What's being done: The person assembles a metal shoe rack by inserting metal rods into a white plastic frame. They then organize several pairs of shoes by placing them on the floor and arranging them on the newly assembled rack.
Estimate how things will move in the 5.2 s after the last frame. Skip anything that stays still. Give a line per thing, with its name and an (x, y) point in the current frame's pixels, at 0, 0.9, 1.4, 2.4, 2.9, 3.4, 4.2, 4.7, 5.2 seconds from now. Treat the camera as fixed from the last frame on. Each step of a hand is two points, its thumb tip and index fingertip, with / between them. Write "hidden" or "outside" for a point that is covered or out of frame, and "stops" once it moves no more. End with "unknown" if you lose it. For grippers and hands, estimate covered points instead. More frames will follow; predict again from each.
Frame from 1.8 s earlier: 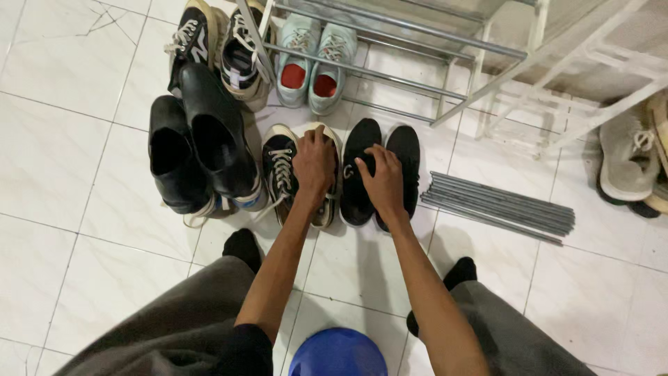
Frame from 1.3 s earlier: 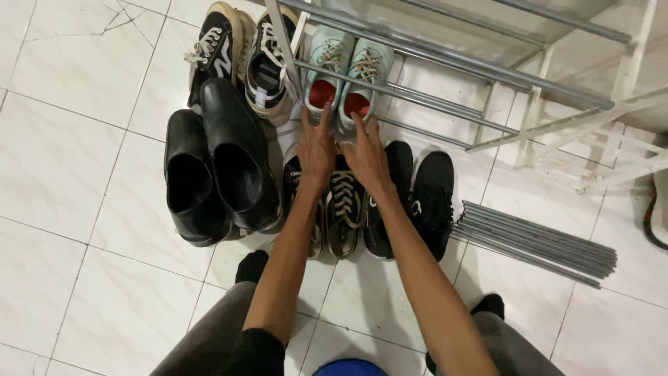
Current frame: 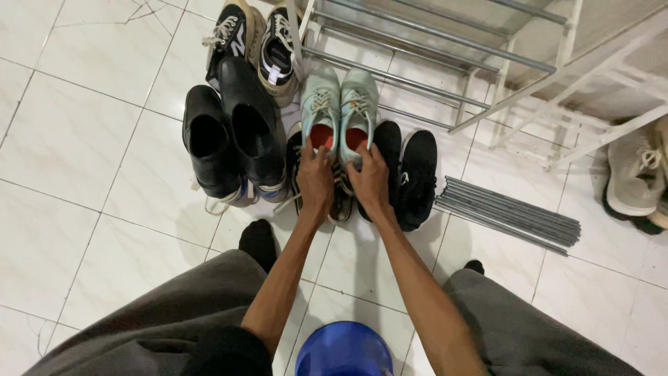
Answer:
light blue sneaker with red insole: (320, 113) (310, 160) (324, 168) (367, 136) stops
light blue sneaker with red insole: (358, 116) (346, 167) (367, 180) (486, 131) stops
left hand: (325, 159)/(323, 145) (324, 196)/(321, 181) (358, 194)/(358, 179) (481, 102)/(492, 80) (515, 85)/(527, 77) (526, 85)/(538, 72) (580, 44)/(595, 35) (588, 41)/(594, 35) (596, 46)/(591, 31)
right hand: (349, 161)/(357, 149) (344, 201)/(348, 186) (387, 185)/(392, 173) (527, 121)/(529, 121) (542, 79)/(550, 72) (549, 83)/(553, 78) (627, 27)/(632, 22) (634, 24)/(632, 29) (635, 23)/(632, 29)

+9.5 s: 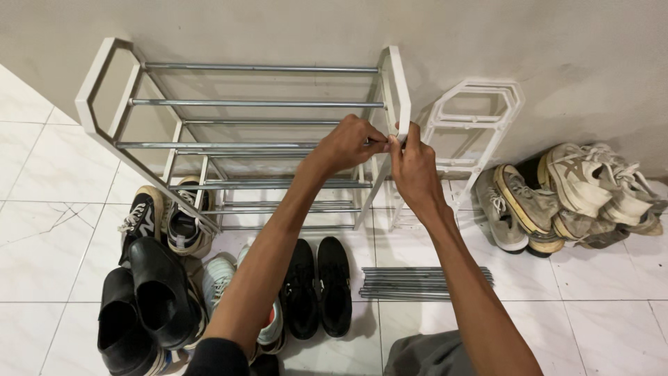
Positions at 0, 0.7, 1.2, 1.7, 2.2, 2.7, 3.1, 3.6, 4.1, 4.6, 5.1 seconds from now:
silver metal rod: (253, 145) (253, 153) (268, 138) (276, 143) (278, 139) (279, 148) (279, 143) (277, 144) (276, 140) (273, 148) (286, 145)
white shoe rack with metal rods: (264, 137) (265, 139) (279, 131) (287, 131) (288, 130) (290, 134) (290, 131) (288, 133) (284, 134) (281, 137) (279, 138)
left hand: (386, 147)/(386, 147) (374, 148)/(377, 144) (400, 145)/(398, 139) (409, 146)/(402, 140) (404, 147)/(403, 145) (411, 151)/(403, 146) (411, 150)/(402, 144) (411, 145)/(402, 154) (392, 147)/(387, 143) (394, 158)/(385, 151) (315, 141)/(312, 134)
right hand: (391, 137)/(397, 127) (394, 130)/(402, 138) (413, 128)/(422, 125) (417, 127)/(424, 125) (424, 125)/(431, 132) (426, 123)/(430, 130) (427, 120)/(429, 126) (425, 124)/(425, 125) (415, 122)/(413, 126) (421, 120)/(420, 130) (357, 145)/(367, 129)

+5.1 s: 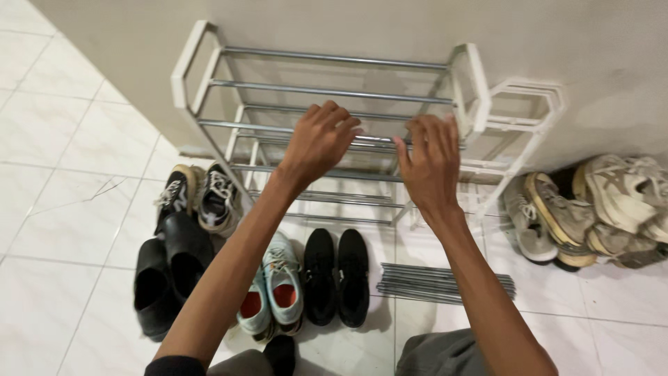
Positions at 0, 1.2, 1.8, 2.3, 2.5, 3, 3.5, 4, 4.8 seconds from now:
silver metal rod: (329, 135) (343, 141) (337, 141) (339, 141) (342, 140) (341, 138) (345, 141) (352, 151) (359, 159)
white shoe rack with metal rods: (324, 127) (338, 140) (330, 136) (335, 136) (335, 135) (340, 134) (341, 135) (346, 138) (328, 134)
left hand: (357, 133)/(355, 126) (206, 121)/(191, 104) (198, 118)/(186, 101) (195, 117)/(184, 101) (196, 116)/(184, 100) (193, 114)/(184, 98) (192, 114)/(181, 96) (198, 117)/(186, 100) (204, 123)/(175, 109)
right hand: (397, 140)/(409, 126) (217, 140)/(220, 131) (209, 129)/(214, 125) (201, 127)/(209, 125) (205, 125)/(210, 122) (197, 127)/(206, 123) (204, 121)/(216, 123) (204, 121)/(226, 132) (237, 128)/(244, 121)

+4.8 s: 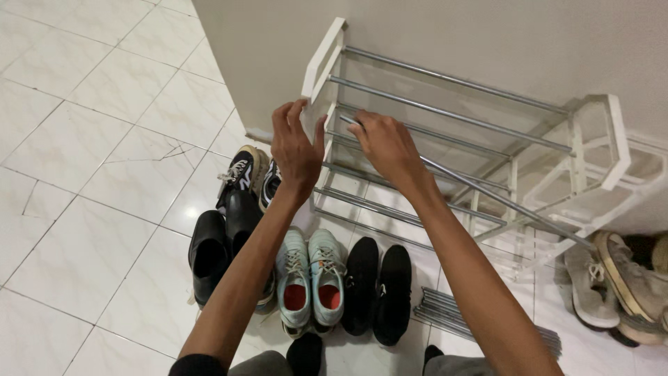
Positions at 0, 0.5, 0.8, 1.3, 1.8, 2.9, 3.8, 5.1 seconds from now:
silver metal rod: (467, 181) (473, 197) (543, 243) (581, 298) (562, 315) (514, 304) (503, 299) (508, 307)
left hand: (323, 116)/(303, 98) (410, 177)/(418, 168) (441, 210)/(441, 204) (484, 266)/(492, 259) (469, 285)/(476, 281) (431, 290)/(442, 282) (438, 293)/(450, 279) (421, 227)/(431, 212)
right hand: (351, 126)/(356, 120) (429, 187)/(422, 172) (505, 241)/(503, 229) (570, 302)/(565, 296) (546, 317)/(542, 309) (497, 308)/(496, 303) (492, 303)/(492, 297) (455, 227)/(456, 220)

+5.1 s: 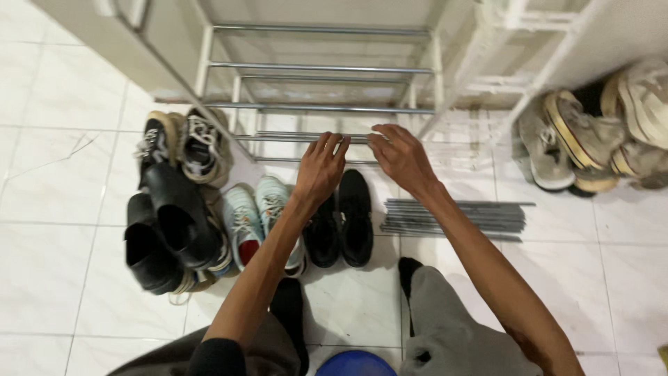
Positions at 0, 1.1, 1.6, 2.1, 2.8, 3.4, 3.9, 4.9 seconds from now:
left hand: (341, 157)/(347, 137) (207, 119)/(183, 100) (210, 111)/(198, 102) (206, 110)/(194, 104) (198, 107)/(191, 100) (205, 111)/(196, 102) (159, 52)/(134, 40) (160, 41)/(128, 17)
right hand: (372, 146)/(371, 138) (226, 126)/(223, 107) (207, 113)/(209, 110) (206, 110)/(213, 110) (206, 111)/(219, 107) (204, 110)/(225, 115) (189, 33)/(191, 24) (179, 39)/(197, 35)

